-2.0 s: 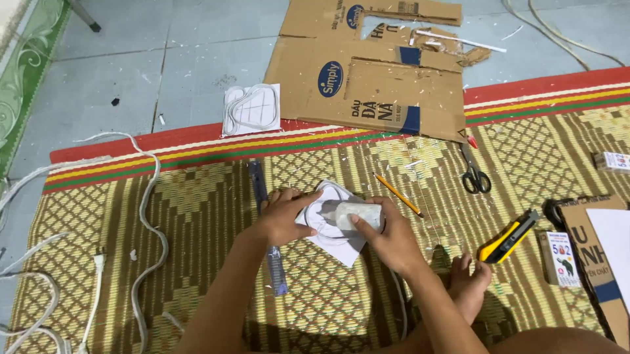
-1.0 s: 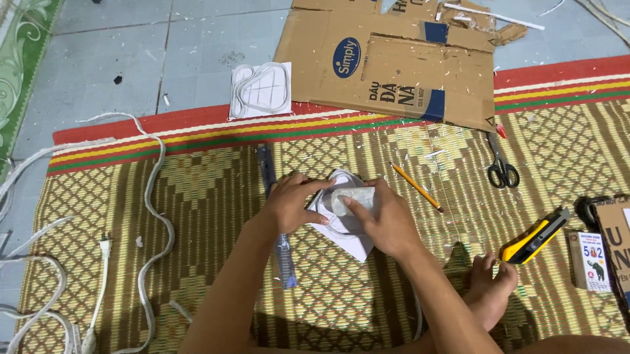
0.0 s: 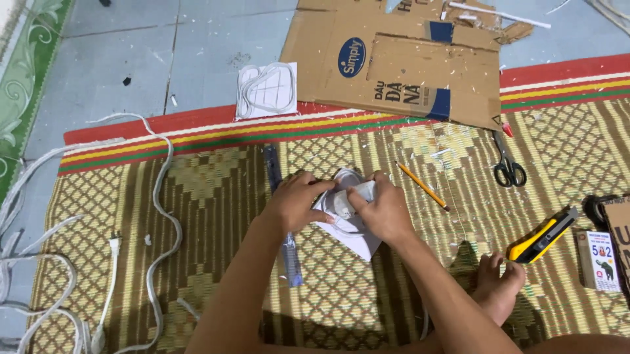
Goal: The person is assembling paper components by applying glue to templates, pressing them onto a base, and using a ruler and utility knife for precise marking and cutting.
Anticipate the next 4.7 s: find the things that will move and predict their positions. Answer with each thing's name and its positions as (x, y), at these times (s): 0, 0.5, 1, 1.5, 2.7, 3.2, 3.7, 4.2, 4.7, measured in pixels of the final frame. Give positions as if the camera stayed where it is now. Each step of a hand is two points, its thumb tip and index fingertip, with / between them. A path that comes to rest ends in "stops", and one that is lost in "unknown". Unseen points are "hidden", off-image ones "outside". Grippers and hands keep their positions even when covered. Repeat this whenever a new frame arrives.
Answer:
translucent white glue bottle: (353, 198) (355, 194) (355, 196) (368, 205) (477, 186) (476, 177) stops
white square paper template: (346, 218) (350, 215) (348, 213) (352, 212) (366, 200) (347, 197) (345, 206) stops
white cable piece: (340, 227) (340, 227) (340, 227) (340, 227) (393, 278) (345, 259) (322, 253) (330, 232) (343, 231)
left hand: (332, 220)/(334, 187) (333, 220)/(336, 186) (334, 218)/(337, 185) (335, 218)/(340, 184) (347, 223)/(316, 193) (312, 206)/(308, 172) (313, 202)/(316, 188) (313, 199)/(313, 190) (316, 195)/(316, 194)
right hand: (345, 195)/(362, 192) (349, 188)/(363, 188) (349, 190)/(363, 190) (360, 202)/(374, 196) (458, 195)/(501, 175) (466, 232)/(513, 202) (358, 254)/(350, 243) (365, 234)/(357, 224) (371, 240)/(367, 226)

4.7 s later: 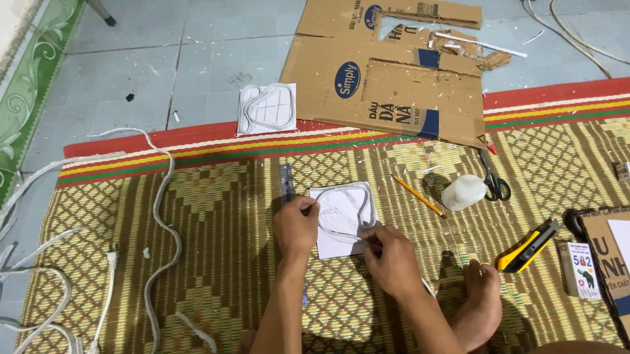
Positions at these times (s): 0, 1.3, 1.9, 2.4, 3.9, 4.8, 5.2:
translucent white glue bottle: (464, 193) (464, 193) (398, 196) (352, 206) (440, 201) (440, 172) (440, 172)
white cable piece: (354, 237) (375, 250) (374, 252) (368, 251) (374, 251) (375, 248) (366, 234)
left hand: (315, 209)/(316, 207) (319, 205)/(314, 208) (317, 207)/(304, 207) (316, 206)/(302, 207) (313, 204)/(304, 208) stops
right hand: (369, 252)/(365, 239) (484, 211)/(500, 194) (395, 217)/(409, 183) (352, 221)/(360, 196) (427, 194)/(440, 192) (387, 267)/(389, 246) (385, 250)/(381, 241)

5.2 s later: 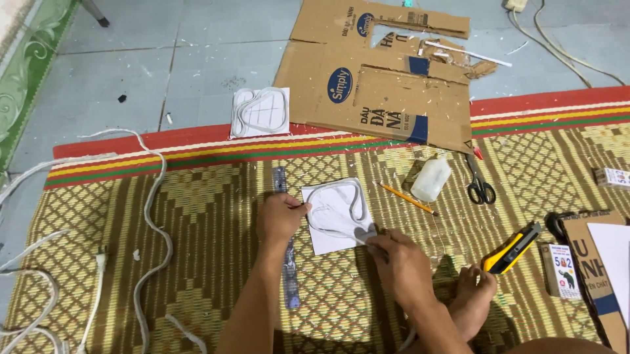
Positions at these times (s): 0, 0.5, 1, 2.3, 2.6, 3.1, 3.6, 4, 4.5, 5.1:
translucent white glue bottle: (431, 179) (431, 179) (431, 179) (431, 179) (431, 179) (431, 179) (429, 176) (418, 187) (361, 218) (354, 208)
white cable piece: (356, 237) (342, 188) (328, 187) (337, 188) (336, 187) (336, 185) (363, 236) (364, 239) (367, 247) (367, 248)
left hand: (307, 207)/(298, 211) (305, 208)/(296, 207) (305, 205)/(305, 199) (320, 201)/(307, 196) (321, 202)/(308, 196) (321, 199)/(307, 197) (323, 201)/(304, 198) stops
right hand: (375, 253)/(371, 243) (359, 198)/(356, 192) (344, 197)/(343, 196) (345, 199)/(348, 197) (341, 195)/(346, 195) (342, 195)/(346, 196) (420, 173)/(461, 173) (412, 201)/(434, 182) (367, 229)/(368, 207) (358, 221)/(361, 201)

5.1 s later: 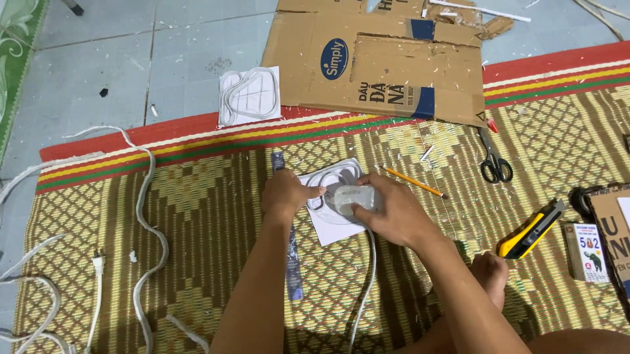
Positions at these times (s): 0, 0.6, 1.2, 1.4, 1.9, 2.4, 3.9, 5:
translucent white glue bottle: (354, 199) (353, 200) (351, 214) (351, 215) (348, 223) (365, 207) (367, 184) (341, 179)
white cable piece: (371, 238) (372, 238) (374, 256) (373, 257) (372, 274) (372, 244) (368, 233) (370, 238)
right hand: (359, 212)/(361, 190) (355, 210)/(358, 188) (354, 224)/(358, 203) (354, 227)/(358, 206) (345, 229)/(360, 220) (360, 212)/(378, 197) (358, 181)/(374, 173) (333, 177)/(352, 165)

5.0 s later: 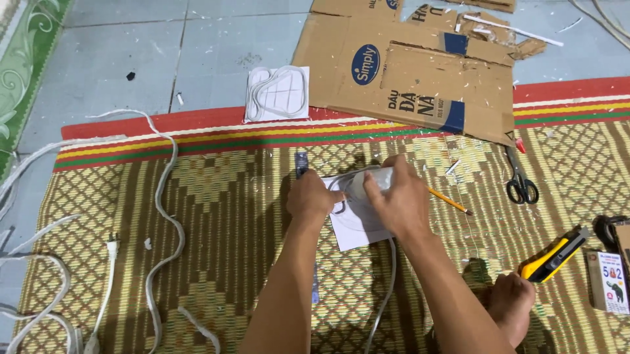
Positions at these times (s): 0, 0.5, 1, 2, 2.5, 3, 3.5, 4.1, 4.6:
translucent white glue bottle: (370, 183) (378, 181) (391, 198) (350, 172) (351, 170) (380, 180) (464, 186) (463, 209) (459, 215)
white square paper template: (357, 211) (362, 209) (360, 207) (366, 215) (367, 213) (365, 209) (364, 205) (368, 205) (369, 206)
left hand: (343, 195)/(319, 190) (345, 195)/(319, 186) (346, 194)/(321, 185) (345, 199)/(319, 188) (347, 196)/(319, 185) (344, 194)/(318, 185) (345, 192)/(321, 185) (344, 216)/(333, 192) (352, 224)/(336, 166)
right hand: (364, 180)/(383, 170) (373, 176)/(389, 169) (379, 200)/(405, 192) (352, 192)/(335, 149) (354, 189)/(335, 148) (371, 193)/(391, 164) (459, 184)/(471, 179) (443, 222)/(482, 203) (415, 289)/(433, 265)

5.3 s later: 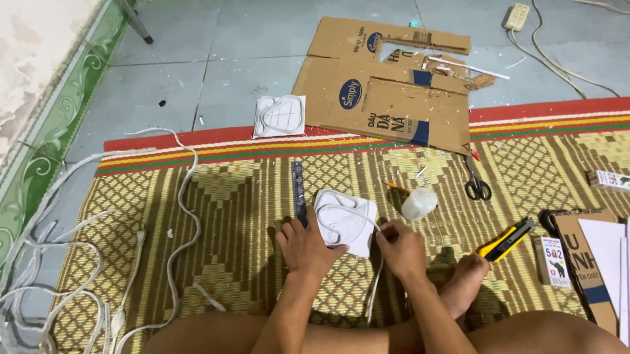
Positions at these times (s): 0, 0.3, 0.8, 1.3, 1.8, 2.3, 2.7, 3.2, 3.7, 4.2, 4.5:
left hand: (344, 243)/(308, 208) (343, 251)/(315, 210) (343, 259)/(318, 215) (340, 257)/(322, 215) (340, 257)/(326, 218) (341, 258)/(325, 218) (341, 257)/(325, 216) (337, 256)/(326, 216) (336, 257)/(326, 217) (337, 259)/(327, 218) (335, 254)/(325, 216)
right hand: (379, 238)/(384, 232) (377, 230)/(382, 223) (373, 238)/(373, 228) (380, 238)/(380, 229) (377, 239)/(379, 230) (376, 240)/(378, 231) (378, 240)/(379, 231) (380, 238)/(378, 227) (375, 235)/(375, 224) (376, 224)/(373, 219) (373, 225)/(369, 221)

